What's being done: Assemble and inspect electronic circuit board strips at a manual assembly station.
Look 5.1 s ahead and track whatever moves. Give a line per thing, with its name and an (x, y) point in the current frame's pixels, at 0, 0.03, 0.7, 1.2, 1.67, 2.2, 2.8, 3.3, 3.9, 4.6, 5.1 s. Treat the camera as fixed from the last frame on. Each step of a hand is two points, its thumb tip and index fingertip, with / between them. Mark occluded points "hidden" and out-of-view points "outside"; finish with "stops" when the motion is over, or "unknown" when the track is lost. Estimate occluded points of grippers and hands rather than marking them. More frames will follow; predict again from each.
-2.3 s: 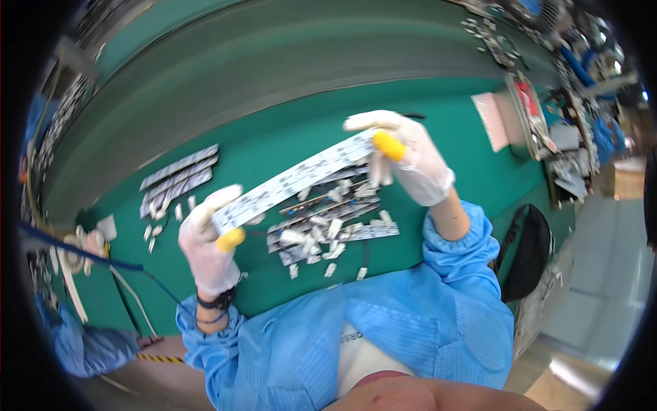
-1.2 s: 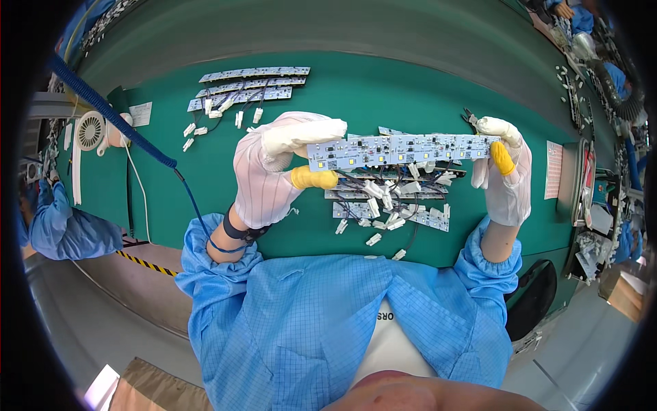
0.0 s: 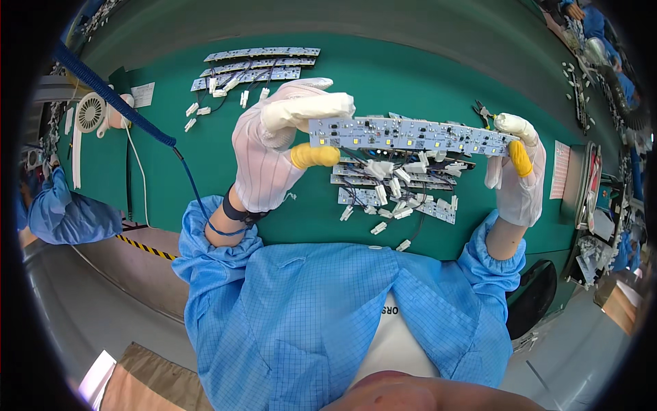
long white LED circuit strip: (411, 135) (409, 134) (413, 132) (418, 130) (416, 130) (428, 127) (404, 125) (404, 117) (413, 123) (410, 113) (408, 113)
left hand: (344, 164)/(340, 112) (344, 161)/(339, 111) (329, 128)/(324, 93) (322, 117)/(311, 71) (307, 106)/(295, 65) (318, 95)/(306, 63) (335, 137)/(326, 87) (327, 121)/(326, 79) (319, 89)/(311, 59) (312, 91)/(311, 83) (297, 84)/(312, 79)
right hand: (518, 141)/(497, 118) (519, 143)/(497, 119) (523, 153)/(496, 126) (514, 156)/(493, 125) (504, 162)/(487, 130) (533, 179)/(490, 129) (513, 144)/(485, 112) (511, 142)/(484, 112) (519, 180)/(475, 124) (515, 160)/(478, 129) (512, 145)/(473, 131)

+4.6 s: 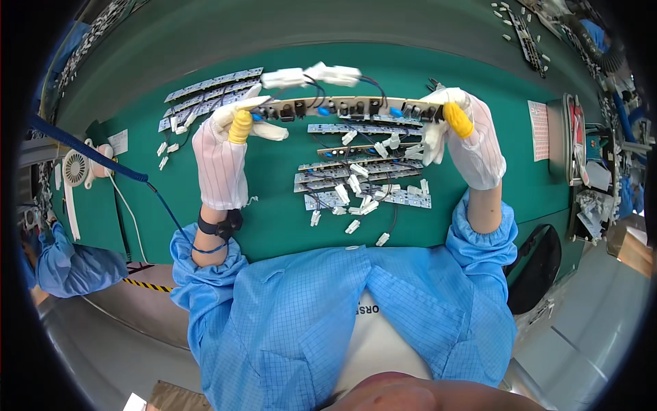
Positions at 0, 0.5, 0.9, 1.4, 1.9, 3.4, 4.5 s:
long white LED circuit strip: (344, 107) (342, 108) (315, 94) (229, 65) (209, 98) stops
short white LED circuit strip: (395, 120) (395, 120) (395, 120) (395, 120) (381, 89) (364, 181) (355, 183)
left hand: (250, 111)/(253, 103) (232, 109)/(253, 99) (222, 87)/(231, 75) (212, 80)/(218, 62) (228, 149)/(257, 118) (325, 215)/(297, 149) (295, 193)/(273, 151)
right hand: (464, 125)/(425, 104) (461, 112)/(422, 108) (423, 114)/(403, 84) (429, 106)/(411, 83) (418, 105)/(415, 95) (427, 178)/(413, 139) (436, 182)/(413, 143)

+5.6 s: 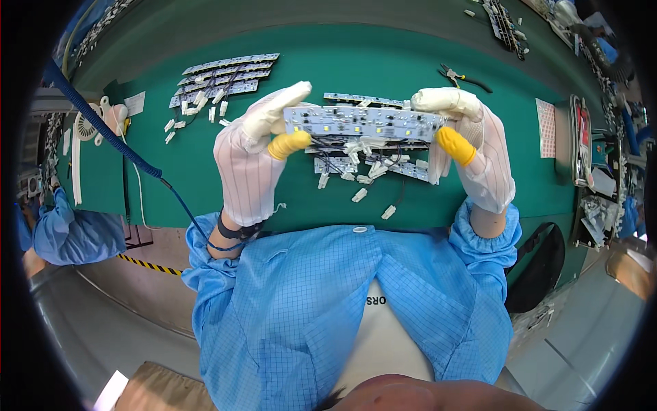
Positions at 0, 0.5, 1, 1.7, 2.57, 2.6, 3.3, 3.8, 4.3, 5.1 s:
small bunch of wired LED strips: (221, 82) (221, 82) (221, 82) (221, 82) (221, 82) (227, 73) outside outside stops
large bunch of wired LED strips: (504, 27) (504, 27) (504, 27) (504, 27) (504, 27) (504, 27) (504, 27) (504, 27) (504, 27) outside
left hand: (316, 139)/(299, 93) (317, 138)/(297, 92) (296, 133)/(299, 103) (298, 118)/(302, 109) (208, 77)/(211, 43) (210, 92)/(212, 54) outside (299, 47)/(312, 17) (299, 47)/(311, 19) (295, 49)/(307, 24)
right hand: (444, 126)/(424, 96) (442, 133)/(421, 99) (437, 111)/(417, 87) (448, 126)/(409, 103) (416, 117)/(395, 101) (416, 119)/(396, 103) (428, 103)/(411, 88) (464, 28)/(467, 14) (485, 22)/(486, 26) outside

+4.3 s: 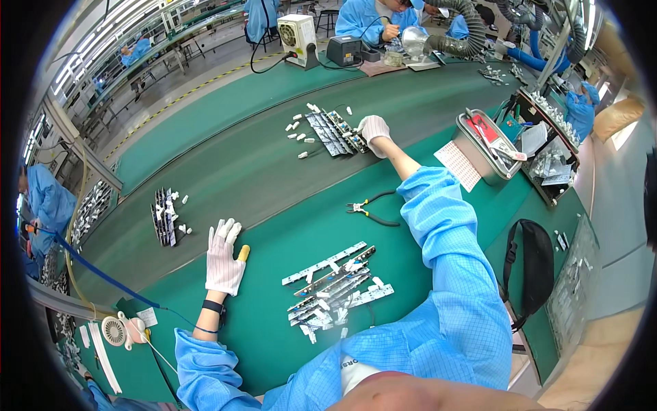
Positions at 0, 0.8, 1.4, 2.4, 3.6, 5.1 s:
large bunch of wired LED strips: (335, 133) (321, 138) (327, 137) (315, 139) (288, 128) (318, 228)
left hand: (244, 248)/(239, 225) (242, 251)/(239, 230) (233, 245)/(232, 225) (246, 239)/(241, 216) (227, 236)/(220, 215) (308, 278)/(293, 248)
right hand: (361, 125)/(363, 128) (336, 117)/(331, 116) (317, 144)/(314, 121) (307, 160)/(301, 133) (302, 147)/(291, 144) (369, 164)/(297, 176)

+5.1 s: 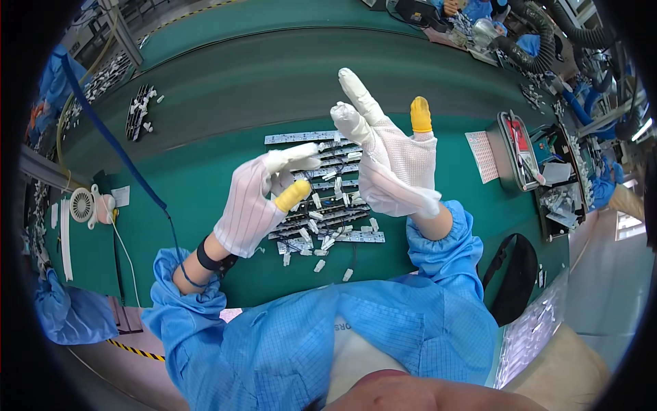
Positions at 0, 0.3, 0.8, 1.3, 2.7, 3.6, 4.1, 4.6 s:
left hand: (312, 188)/(307, 151) (345, 184)/(327, 146) (335, 161)/(320, 105) (312, 156)/(312, 123) (291, 165)/(295, 148) (302, 169)/(312, 145) (298, 170)/(297, 145) (324, 155)/(330, 101)
right hand: (423, 94)/(344, 79) (443, 117)/(350, 78) (431, 96)/(341, 84) (419, 121)/(326, 94) (375, 117)/(308, 115) (395, 128)/(314, 107) (389, 129)/(311, 109) (405, 102)/(328, 89)

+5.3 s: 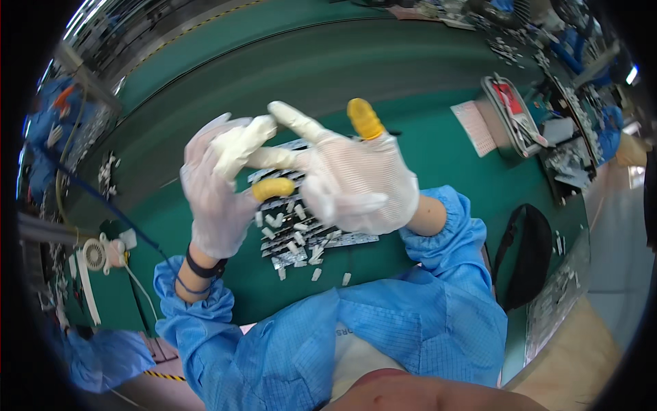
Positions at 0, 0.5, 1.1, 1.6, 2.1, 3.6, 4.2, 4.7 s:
black and yellow cutting pliers: (367, 144) (367, 144) (367, 144) (367, 144) (388, 135) stops
long white LED circuit strip: hidden (293, 145) (293, 145) (293, 145) (293, 145) (261, 156) (253, 159) (271, 155)
left hand: (287, 181)/(261, 127) (276, 187)/(270, 161) (248, 207)/(227, 170) (246, 204)/(234, 182) (244, 207)/(237, 187) (235, 208)/(238, 185) (242, 204)/(241, 187) (249, 195)/(253, 179)
right hand: (356, 92)/(266, 109) (326, 155)/(263, 126) (375, 114)/(394, 73) (400, 114)/(400, 88) (396, 123)/(383, 113) (289, 139)/(273, 122) (277, 147)/(262, 132) (274, 108)/(268, 104)

